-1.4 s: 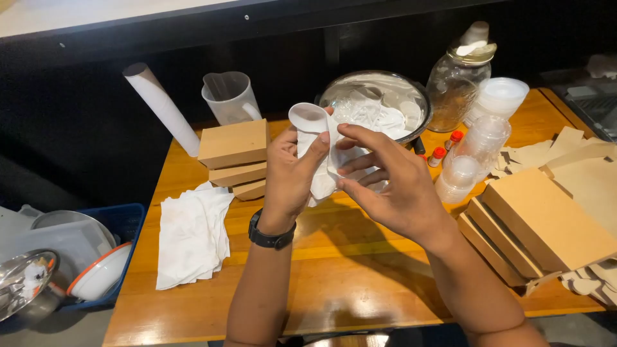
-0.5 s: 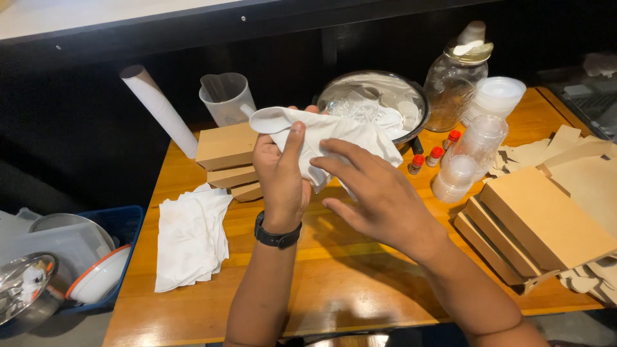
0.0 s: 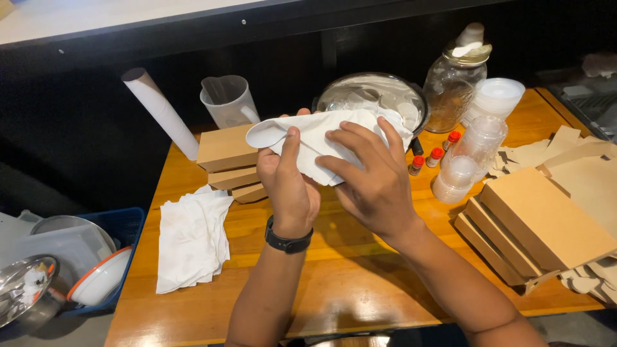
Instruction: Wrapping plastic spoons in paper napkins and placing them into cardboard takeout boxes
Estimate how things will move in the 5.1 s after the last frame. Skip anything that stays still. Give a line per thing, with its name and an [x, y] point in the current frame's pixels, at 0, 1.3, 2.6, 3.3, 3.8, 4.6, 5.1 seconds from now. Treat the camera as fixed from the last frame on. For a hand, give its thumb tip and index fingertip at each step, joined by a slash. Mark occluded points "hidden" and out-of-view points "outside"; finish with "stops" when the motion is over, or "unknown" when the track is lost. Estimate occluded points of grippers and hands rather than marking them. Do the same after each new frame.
white plastic spoon wrapped in napkin: [323, 138] [320, 143] [297, 134] [280, 139] [333, 149] [364, 178] [366, 180]
left hand: [293, 129]/[290, 119] [311, 132]/[313, 121] [284, 129]/[272, 120] [268, 123]/[259, 112] [337, 142]/[320, 121] [372, 180]/[372, 158] [375, 178]/[374, 158]
right hand: [342, 166]/[323, 161] [348, 155]/[331, 139] [332, 165]/[359, 110] [348, 168]/[396, 81] [347, 152]/[352, 146] [372, 124]/[374, 120] [380, 123]/[381, 103]

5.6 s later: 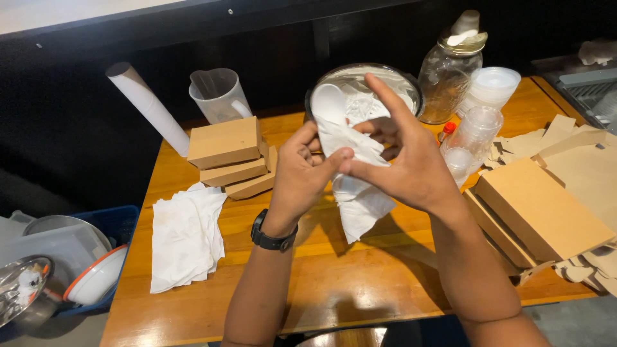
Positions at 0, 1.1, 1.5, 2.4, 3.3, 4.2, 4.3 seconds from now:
white plastic spoon wrapped in napkin: [349, 156] [291, 119] [295, 118] [316, 136] [305, 126] [312, 113] [313, 113]
left hand: [352, 152]/[345, 127] [299, 121]/[282, 115] [319, 125]/[305, 119] [331, 138]/[325, 133] [321, 126]/[310, 121] [331, 131]/[327, 128] [331, 130]/[328, 126]
right hand: [340, 168]/[368, 77] [307, 173]/[302, 129] [317, 161]/[322, 123] [326, 158]/[353, 91] [329, 175]/[323, 146] [327, 159]/[349, 126] [324, 155]/[351, 116]

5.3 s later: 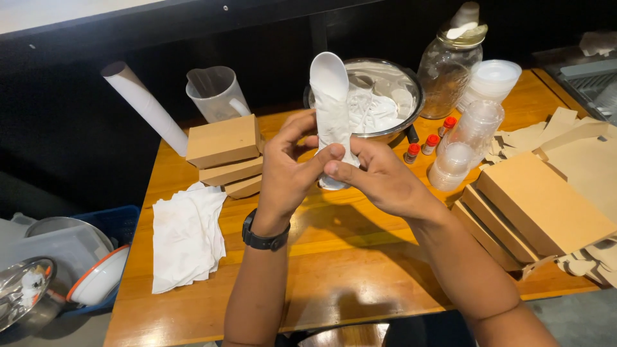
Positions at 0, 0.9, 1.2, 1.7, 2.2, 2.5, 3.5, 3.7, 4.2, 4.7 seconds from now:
white plastic spoon wrapped in napkin: [333, 118] [327, 140] [302, 124] [304, 130] [300, 123] [332, 107] [331, 94] [333, 93] [323, 89] [305, 101]
left hand: [344, 146]/[330, 115] [323, 134]/[333, 127] [323, 131]/[335, 129] [327, 145]/[335, 126] [317, 138]/[324, 131] [343, 154]/[323, 125] [342, 150]/[331, 150] [336, 139]/[333, 138] [340, 156]/[326, 135] [322, 137]/[314, 133]
right hand: [321, 161]/[317, 164] [335, 171]/[328, 186] [335, 159]/[324, 149] [342, 150]/[332, 148] [328, 160]/[316, 151] [338, 142]/[334, 136] [349, 142]/[349, 135] [349, 143]/[350, 135] [335, 156]/[339, 129] [334, 155]/[339, 122]

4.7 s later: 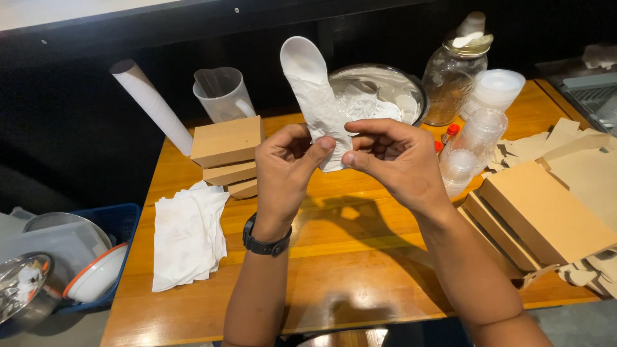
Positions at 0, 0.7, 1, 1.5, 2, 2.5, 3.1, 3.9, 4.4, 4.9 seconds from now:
white plastic spoon wrapped in napkin: [317, 104] [315, 104] [317, 104] [330, 111] [327, 118] [343, 100] [339, 116] [361, 170] [397, 86] [382, 43]
small brown cardboard takeout box: [227, 142] [227, 142] [227, 142] [227, 142] [227, 142] [227, 142] [227, 142] [239, 144] [291, 125] [360, 137]
left hand: [333, 140]/[325, 135] [332, 137]/[324, 136] [333, 138]/[325, 139] [343, 146]/[335, 140] [349, 145]/[342, 148] [351, 166]/[342, 153] [347, 149]/[340, 149] [239, 167]/[237, 140] [268, 157]/[259, 93] [320, 165]/[326, 109]
right hand: [343, 158]/[349, 125] [345, 163]/[346, 153] [348, 159]/[349, 152] [349, 152]/[352, 148] [348, 153]/[352, 146] [357, 137]/[364, 133] [341, 168]/[352, 137] [368, 170]/[377, 156] [405, 128]/[411, 117] [396, 128]/[389, 118]

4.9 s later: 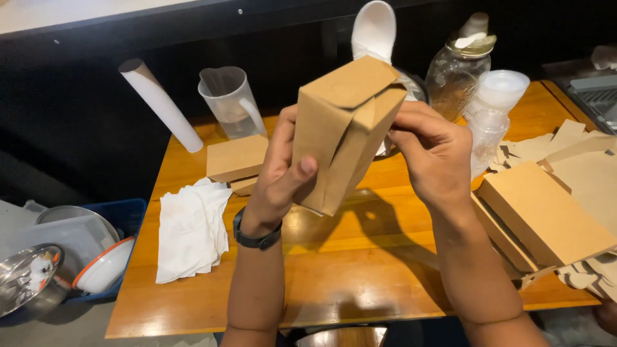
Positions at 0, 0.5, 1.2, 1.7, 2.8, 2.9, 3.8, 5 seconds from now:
white plastic spoon wrapped in napkin: [374, 43] [367, 34] [353, 74] [364, 52] [321, 108] [323, 115] [314, 142] hidden
small brown cardboard takeout box: [345, 133] [340, 120] [331, 123] [299, 122] [338, 119] [333, 116] [340, 114] [317, 130]
left hand: [310, 160]/[318, 107] [296, 114]/[286, 91] [303, 124]/[319, 122] [281, 116]/[269, 89] [278, 115]/[293, 89] [268, 113]/[284, 84] [263, 111]/[291, 92] [291, 112]/[290, 89]
right hand: [388, 126]/[380, 116] [377, 126]/[384, 91] [350, 166]/[380, 116] [353, 153]/[372, 85] [343, 144]/[370, 108] [346, 146]/[367, 102] [473, 69]/[476, 49] [343, 141]/[344, 91]

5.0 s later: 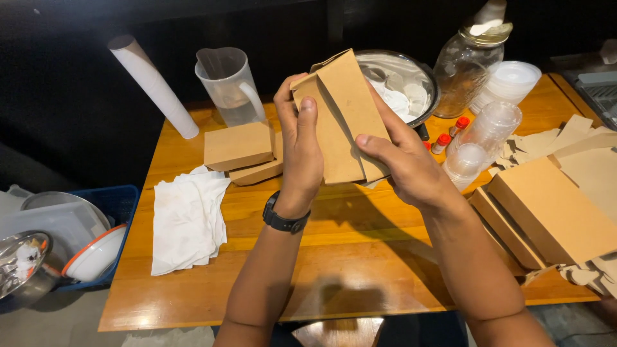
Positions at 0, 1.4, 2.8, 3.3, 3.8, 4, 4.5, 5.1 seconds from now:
white plastic spoon wrapped in napkin: hidden hidden hidden [348, 97] [325, 96] [336, 101] [327, 106] [379, 87]
small brown cardboard takeout box: [339, 120] [340, 120] [328, 107] [345, 94] [341, 80] [334, 77] [330, 84] [392, 65]
left hand: [306, 100]/[303, 74] [302, 99]/[303, 80] [263, 90]/[307, 86] [330, 137]/[293, 88] [331, 140]/[261, 91] [335, 147]/[258, 100] [354, 177]/[257, 114] [355, 147]/[363, 108]
right hand: [360, 133]/[363, 78] [370, 123]/[371, 79] [340, 142]/[354, 115] [371, 130]/[363, 130] [366, 125]/[373, 114] [365, 131]/[371, 132] [368, 130]/[372, 126] [413, 109]/[423, 101]

